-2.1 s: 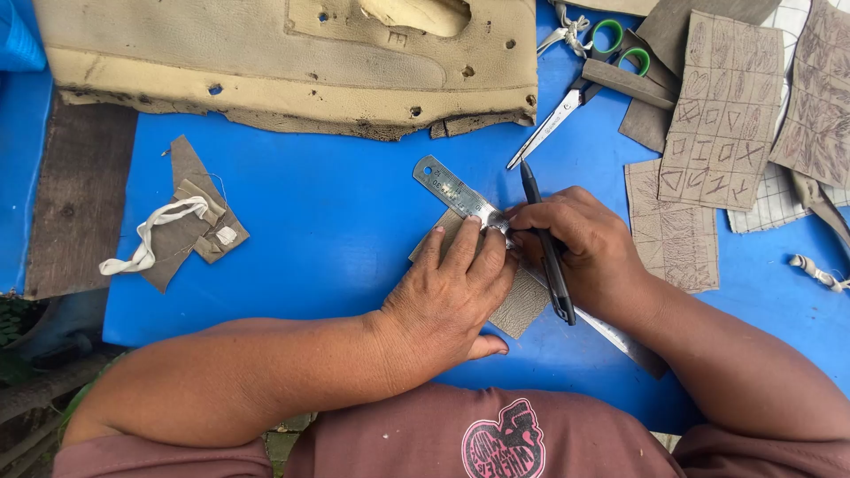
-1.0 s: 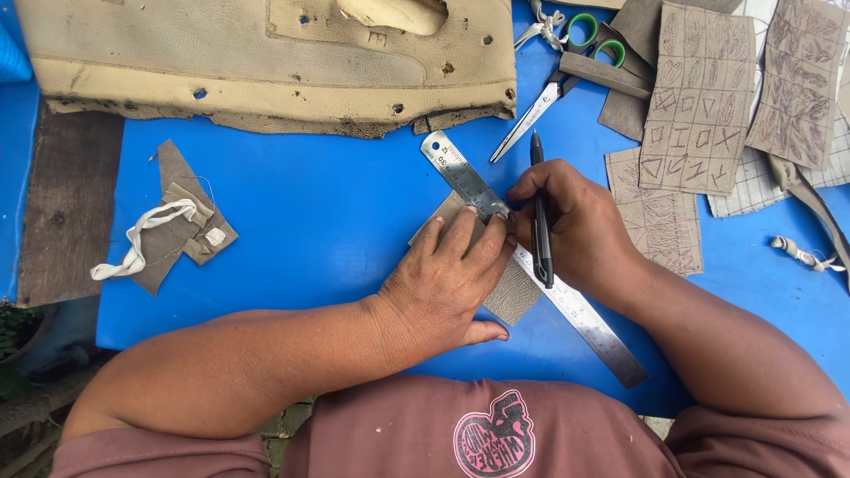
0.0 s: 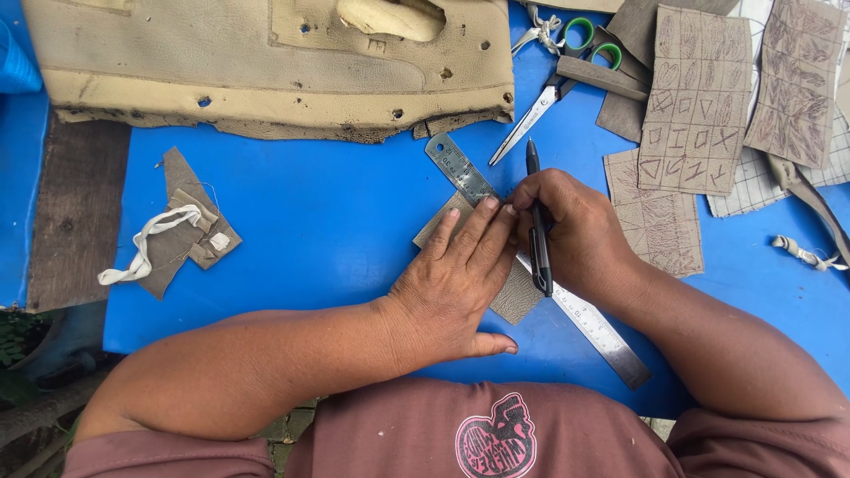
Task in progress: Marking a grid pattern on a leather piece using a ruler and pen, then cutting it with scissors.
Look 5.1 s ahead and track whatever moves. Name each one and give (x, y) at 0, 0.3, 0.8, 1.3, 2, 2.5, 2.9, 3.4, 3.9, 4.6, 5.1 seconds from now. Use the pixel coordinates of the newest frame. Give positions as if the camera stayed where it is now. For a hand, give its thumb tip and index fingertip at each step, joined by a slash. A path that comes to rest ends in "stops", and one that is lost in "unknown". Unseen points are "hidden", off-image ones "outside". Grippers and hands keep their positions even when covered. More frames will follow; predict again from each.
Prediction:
black pen: (539, 219) (543, 215) (553, 214) (552, 213) (565, 211) (555, 216) (567, 216) (559, 231) (573, 231) (605, 197) (561, 204)
right hand: (527, 219)/(522, 206) (533, 215)/(528, 205) (542, 216)/(542, 203) (545, 221)/(540, 205) (549, 216)/(548, 201) (545, 215)/(537, 208) (535, 237)/(548, 206) (533, 261)/(541, 224) (550, 253)/(556, 223) (552, 192)/(533, 176) (522, 198)/(522, 186)

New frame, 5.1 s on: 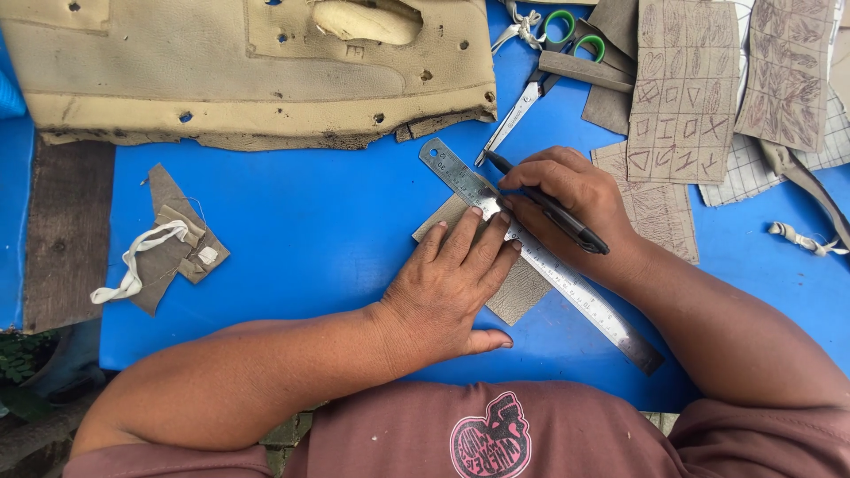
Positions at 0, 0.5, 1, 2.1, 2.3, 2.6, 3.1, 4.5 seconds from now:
steel ruler: (539, 255) (540, 254) (538, 255) (536, 253) (538, 253) (540, 255) (554, 233) (533, 259)
black pen: (546, 202) (548, 193) (567, 188) (608, 228) (637, 259) (680, 283) (614, 274) (629, 278)
left hand: (507, 347)/(514, 243) (508, 347)/(515, 244) (506, 347)/(516, 247) (510, 344)/(517, 243) (508, 344)/(518, 244) (505, 345)/(521, 246) (497, 359)/(512, 274) (492, 357)/(508, 269)
right hand: (507, 197)/(505, 186) (513, 194)/(511, 174) (514, 186)/(520, 174) (552, 227)/(553, 226) (579, 252)/(581, 250) (616, 278)/(615, 277) (580, 271)/(593, 251) (608, 256)/(601, 257)

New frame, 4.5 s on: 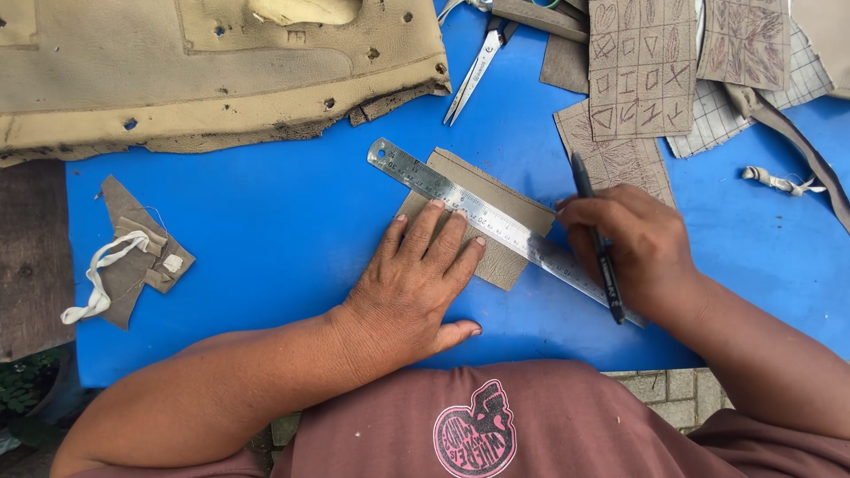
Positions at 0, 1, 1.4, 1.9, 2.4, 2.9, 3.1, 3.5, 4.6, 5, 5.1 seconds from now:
steel ruler: (502, 230) (509, 233) (504, 233) (503, 233) (504, 230) (503, 229) (495, 233) (484, 236) stops
black pen: (598, 238) (595, 221) (511, 192) (512, 196) (621, 254) (592, 283) (579, 293) (569, 306) stops
left hand: (472, 333)/(477, 243) (483, 334)/(482, 233) (482, 332)/(482, 232) (481, 332)/(482, 231) (478, 332)/(482, 233) (476, 332)/(484, 234) (474, 347)/(457, 259) (471, 350)/(459, 253) (473, 350)/(471, 242) stops
right hand: (576, 218)/(567, 220) (544, 205)/(526, 179) (472, 188)/(475, 179) (474, 192)/(477, 186) (572, 246)/(578, 241) (551, 270)/(563, 256) (552, 271)/(555, 265) (542, 284)/(544, 279) (540, 290)/(539, 287) stops

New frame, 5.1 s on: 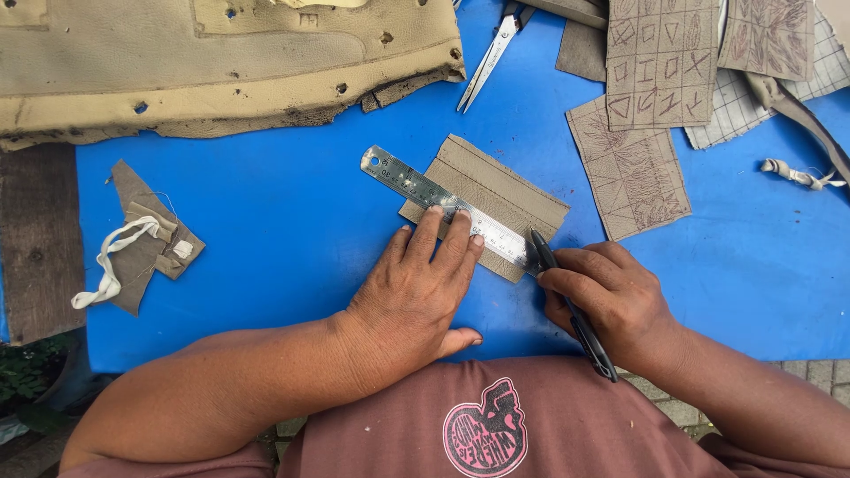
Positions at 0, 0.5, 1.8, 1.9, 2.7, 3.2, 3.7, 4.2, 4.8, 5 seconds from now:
black pen: (574, 304) (576, 303) (520, 230) (540, 223) (549, 228) (563, 240) (505, 261) (502, 262) (563, 201) (514, 181)
left hand: (479, 343)/(479, 233) (480, 342)/(478, 232) (473, 344)/(475, 237) (473, 344)/(475, 236) (471, 341)/(494, 254) stops
right hand: (546, 289)/(545, 279) (550, 284)/(547, 279) (495, 234)/(500, 208) (510, 224)/(512, 203) (515, 238)/(517, 201) (529, 230)/(530, 211) (517, 246)/(527, 235) (504, 259)/(493, 247) (493, 201)/(514, 195) (455, 190)/(471, 176)

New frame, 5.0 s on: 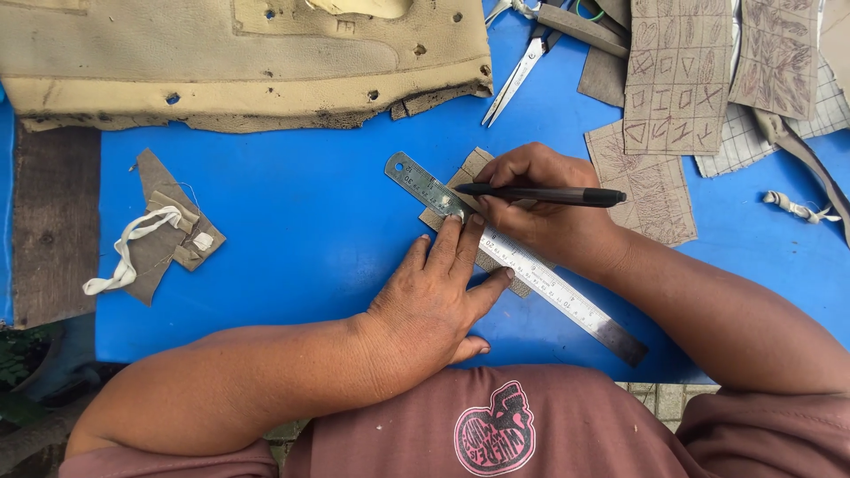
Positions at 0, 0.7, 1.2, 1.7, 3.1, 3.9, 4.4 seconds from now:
steel ruler: (514, 259) (513, 258) (510, 255) (522, 269) (492, 332) (499, 337) (469, 273)
black pen: (539, 194) (545, 218) (647, 297) (624, 217) (516, 204) (498, 222) (504, 314)
taupe leather rectangle with ruled lines: (499, 222) (499, 222) (499, 222) (506, 233) (488, 198) (492, 210) (503, 225)
left hand: (483, 350)/(507, 267) (483, 350)/(506, 266) (481, 348)/(512, 267) (488, 318)/(520, 240) (458, 323)/(458, 324) (462, 327)/(459, 336) (442, 266)/(452, 267)
right hand: (481, 199)/(499, 186) (494, 216)/(505, 206) (592, 288)/(597, 280) (596, 237)/(586, 230) (538, 197)/(527, 176) (504, 251)/(489, 195) (518, 293)/(520, 279)

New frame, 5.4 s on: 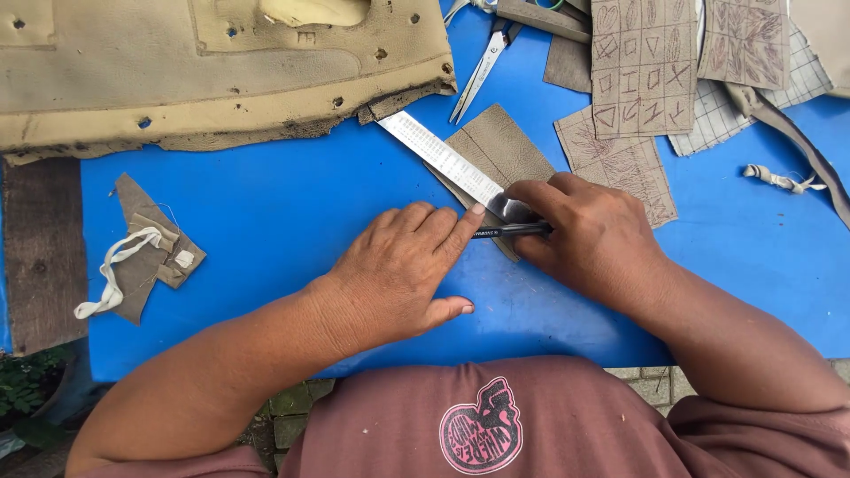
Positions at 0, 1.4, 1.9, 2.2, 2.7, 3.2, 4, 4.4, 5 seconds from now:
steel ruler: (494, 199) (497, 239) (483, 230) stops
black pen: (534, 227) (505, 257) (509, 259) (498, 266) (502, 258) (501, 256) (521, 222) (527, 217) (586, 185)
taupe leather rectangle with ruled lines: (498, 183) (452, 239) stops
left hand: (470, 313)/(480, 209) (455, 322)/(427, 263) (459, 328)/(470, 241) (447, 342)/(441, 268) (442, 338)/(444, 265) (440, 329)/(446, 266) (453, 340)/(470, 238) (450, 341)/(472, 238) (473, 341)/(473, 227)
right hand: (526, 239)/(513, 194) (525, 270)/(498, 227) (502, 274)/(493, 224) (496, 279)/(485, 230) (506, 263)/(490, 224) (504, 265)/(490, 221) (521, 247)/(539, 238) (523, 244)/(540, 239) (507, 207)/(505, 189)

